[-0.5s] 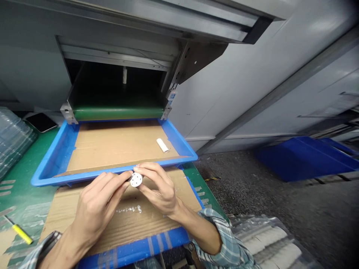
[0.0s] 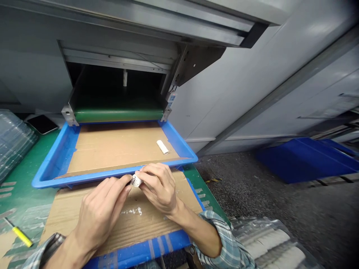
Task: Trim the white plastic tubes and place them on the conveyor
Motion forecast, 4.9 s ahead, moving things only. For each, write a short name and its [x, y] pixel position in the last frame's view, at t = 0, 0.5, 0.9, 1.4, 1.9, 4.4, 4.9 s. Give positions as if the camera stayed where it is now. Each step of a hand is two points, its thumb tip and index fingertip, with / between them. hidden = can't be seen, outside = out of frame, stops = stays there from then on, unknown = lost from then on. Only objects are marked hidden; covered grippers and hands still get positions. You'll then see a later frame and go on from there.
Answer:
pink-handled trimming knife: [129, 183] [122, 184] [117, 185] [127, 199] [125, 204] [133, 198] [140, 195]
left hand: [126, 188]/[130, 179] [124, 189]/[131, 179] [118, 186]/[128, 175] [129, 194]/[136, 181] [127, 194]/[131, 186] [138, 200]/[135, 202] [136, 193]/[135, 196]
right hand: [141, 177]/[135, 173] [142, 175]/[137, 173] [138, 180]/[135, 173] [136, 193]/[134, 171] [136, 193]/[132, 173] [299, 197]/[285, 188] [130, 94]/[131, 90]

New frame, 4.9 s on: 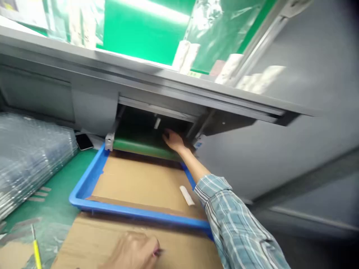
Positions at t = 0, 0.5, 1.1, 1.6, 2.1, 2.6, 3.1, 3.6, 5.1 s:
white plastic tube: [158, 123] [138, 137] [162, 236] [162, 234] [162, 236] [161, 234] [160, 234] [162, 234] [159, 232]
pink-handled trimming knife: [157, 253] [155, 254] [133, 236] [132, 239] [135, 241] [133, 240] [133, 238] [134, 240] [141, 235]
left hand: [153, 249]/[151, 253] [154, 252]/[154, 261] [152, 242]/[151, 222] [153, 240]/[153, 223] [153, 240]/[156, 227] [150, 238]/[152, 223] [152, 240]/[152, 224] [152, 243]/[155, 225] [145, 235]/[147, 228]
right hand: [161, 134]/[163, 131] [137, 142]/[136, 133] [157, 252]/[158, 227] [166, 246]/[164, 222] [171, 249]/[166, 221] [166, 248]/[166, 218] [166, 246]/[163, 226] [170, 247]/[165, 214] [158, 241]/[157, 219]

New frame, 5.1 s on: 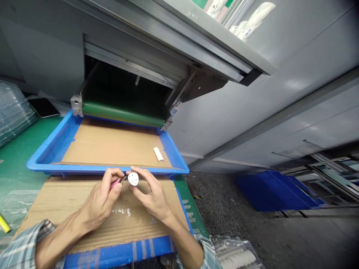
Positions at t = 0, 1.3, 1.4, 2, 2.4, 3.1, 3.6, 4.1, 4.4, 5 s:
white plastic tube: [133, 179] [132, 188] [132, 188] [131, 187] [131, 185] [131, 184] [132, 186] [133, 188] stops
pink-handled trimming knife: [116, 183] [119, 186] [119, 187] [120, 188] [120, 186] [121, 185] [122, 186] [123, 188] stops
left hand: [119, 182]/[122, 178] [132, 194]/[119, 190] [132, 194]/[118, 191] [130, 193]/[118, 194] [128, 190]/[119, 192] [129, 190]/[119, 191] [130, 193]/[120, 191] [130, 192]/[119, 193] [131, 192]/[120, 194] [131, 192]/[122, 196]
right hand: [132, 185]/[130, 170] [133, 192]/[126, 185] [134, 192]/[125, 184] [134, 190]/[125, 182] [135, 190]/[126, 179] [134, 190]/[131, 178] [133, 188]/[131, 179] [136, 188]/[135, 182] [137, 187]/[136, 183] [137, 187]/[137, 185]

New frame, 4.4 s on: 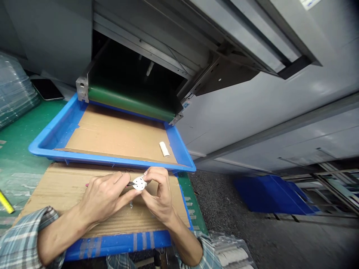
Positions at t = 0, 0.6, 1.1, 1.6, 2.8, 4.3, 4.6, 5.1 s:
white plastic tube: [140, 183] [139, 184] [139, 182] [138, 184] [144, 176] [140, 179] [144, 184] [148, 174]
pink-handled trimming knife: [129, 184] [129, 185] [129, 187] [125, 186] hidden [114, 193] [114, 197] [126, 174]
left hand: [137, 187]/[125, 188] [137, 187]/[126, 190] [137, 189]/[127, 194] [136, 189]/[133, 182] [127, 179]/[141, 167] [138, 195]/[147, 190] [136, 193]/[144, 189] [125, 174]/[121, 184]
right hand: [142, 182]/[143, 179] [143, 182]/[145, 180] [144, 182]/[145, 180] [133, 190]/[134, 171] [145, 180]/[144, 170] [140, 192]/[153, 162] [151, 181]/[139, 159] [142, 180]/[147, 166]

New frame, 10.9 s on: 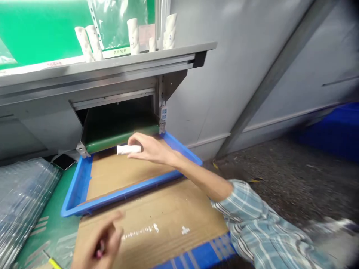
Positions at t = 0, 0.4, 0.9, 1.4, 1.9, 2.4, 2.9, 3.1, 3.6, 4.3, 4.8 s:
white plastic tube: [129, 149] [141, 186] [138, 189] [140, 192] [138, 193] [139, 193] [138, 193] [139, 194] [141, 197] stops
pink-handled trimming knife: hidden [117, 198] [117, 204] [121, 206] [120, 207] [122, 205] [121, 205] [121, 206] [122, 210] stops
right hand: [128, 156]/[127, 146] [141, 196]/[140, 179] [147, 197]/[142, 178] [145, 199]/[141, 180] [144, 201]/[141, 184] [145, 200]/[141, 185] [149, 195]/[140, 183] [151, 193]/[141, 184] [156, 193]/[143, 188] [156, 184]/[143, 188] [155, 192]/[145, 188]

